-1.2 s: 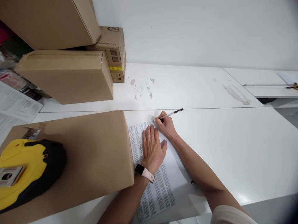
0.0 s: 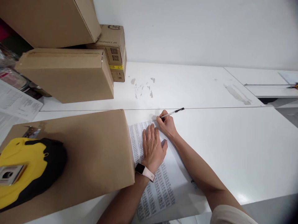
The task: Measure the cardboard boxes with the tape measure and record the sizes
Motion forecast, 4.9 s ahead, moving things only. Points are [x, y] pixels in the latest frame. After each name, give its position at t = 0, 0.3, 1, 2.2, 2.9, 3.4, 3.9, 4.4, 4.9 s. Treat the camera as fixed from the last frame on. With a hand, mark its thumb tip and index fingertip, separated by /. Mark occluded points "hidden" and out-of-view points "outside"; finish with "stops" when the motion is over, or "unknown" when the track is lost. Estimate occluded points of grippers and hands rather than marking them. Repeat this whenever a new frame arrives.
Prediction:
yellow and black tape measure: [30, 169] [30, 169] [30, 169] outside outside outside outside outside outside
black and clear pen: [171, 113] [172, 113] [175, 148] [213, 199] stops
right hand: [158, 118]/[161, 120] [158, 118]/[161, 120] [177, 138]/[168, 127] unknown

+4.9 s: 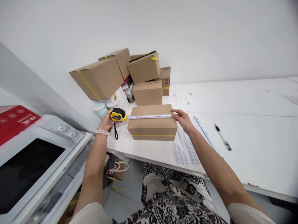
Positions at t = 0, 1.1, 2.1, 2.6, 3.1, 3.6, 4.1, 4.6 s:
yellow and black tape measure: [118, 115] [150, 154] [148, 165] [123, 145] [121, 139] [168, 169] [181, 175] [185, 178]
cardboard box with yellow tape seam: [152, 122] [152, 122] [152, 122] [152, 122] [157, 124] [160, 126] stops
left hand: [114, 108]/[119, 111] [145, 153]/[153, 144] [143, 172]/[150, 148] [120, 150]/[122, 134] [115, 147]/[122, 126] [167, 173]/[171, 150] [183, 180]/[183, 155] [192, 186]/[183, 152]
right hand: [171, 113]/[171, 111] [156, 103]/[156, 104] [165, 93]/[162, 97] [184, 123]/[175, 122] [179, 118]/[182, 107] [165, 97]/[161, 98] [160, 105]/[160, 106] [159, 105]/[159, 106]

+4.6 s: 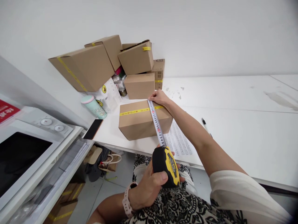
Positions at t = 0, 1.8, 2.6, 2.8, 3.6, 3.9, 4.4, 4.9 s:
yellow and black tape measure: [166, 167] [117, 123] [134, 112] [140, 109] [140, 112] stops
cardboard box with yellow tape seam: [145, 119] [146, 107] [152, 114] stops
black and clear pen: [206, 128] [206, 128] [206, 128] [206, 128] [222, 113] [222, 112] [214, 122] [208, 112]
printed record sheets: [181, 138] [181, 138] [181, 138] [181, 138] [185, 129] [191, 140] [190, 150] [189, 153]
left hand: [167, 174]/[166, 144] [120, 133]/[115, 112] [141, 120]/[133, 101] [143, 116]/[139, 99] [198, 147]/[197, 132] [203, 161]/[202, 142] [199, 143]/[193, 130] [199, 147]/[193, 134]
right hand: [149, 99]/[149, 100] [172, 120]/[173, 103] [191, 126]/[190, 122] [199, 127]/[197, 124] [216, 114]/[211, 110] [206, 117]/[201, 114] [191, 117]/[191, 119] [190, 117]/[191, 119]

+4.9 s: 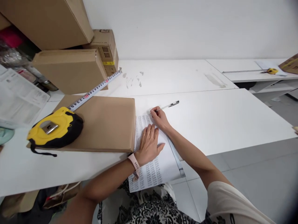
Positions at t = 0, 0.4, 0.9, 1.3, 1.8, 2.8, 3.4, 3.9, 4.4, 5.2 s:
black and clear pen: [167, 106] [166, 109] [157, 103] [157, 103] [158, 104] [159, 104] [161, 105] stops

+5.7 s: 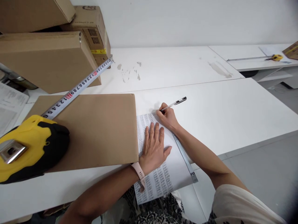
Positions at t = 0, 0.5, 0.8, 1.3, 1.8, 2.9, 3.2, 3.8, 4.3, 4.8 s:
yellow and black tape measure: [31, 149] [31, 149] [31, 149] [31, 149] [31, 149] [31, 149] [29, 145] outside outside outside
black and clear pen: [172, 105] [172, 105] [173, 104] [174, 104] [173, 104] [163, 140] stops
right hand: [157, 112]/[161, 114] [157, 112]/[161, 114] [158, 112]/[162, 113] [159, 111]/[162, 113] [158, 111]/[161, 113] [164, 107]/[159, 99] [124, 178]/[114, 156] [161, 141]/[157, 138] [155, 115]/[144, 103] [137, 126]/[122, 118]

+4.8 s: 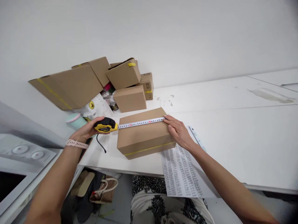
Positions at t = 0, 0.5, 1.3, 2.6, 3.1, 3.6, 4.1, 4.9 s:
yellow and black tape measure: [106, 126] [101, 135] [100, 135] [168, 190] [112, 183] [100, 156] [165, 213] [176, 208]
cardboard box with yellow tape seam: [146, 133] [146, 133] [146, 133] [146, 133] [146, 133] [142, 135] [139, 138] [139, 138]
left hand: [105, 118]/[108, 123] [100, 126]/[105, 128] [99, 125]/[103, 129] [166, 186]/[170, 163] [107, 190]/[107, 164] [88, 163]/[97, 137] [158, 223]/[165, 174] [164, 210]/[168, 176]
right hand: [169, 125]/[161, 121] [169, 126]/[160, 118] [168, 125]/[165, 111] [142, 113]/[139, 113] [179, 120]/[169, 125] [161, 118]/[159, 107] [142, 103]/[141, 107] [139, 113]/[140, 114]

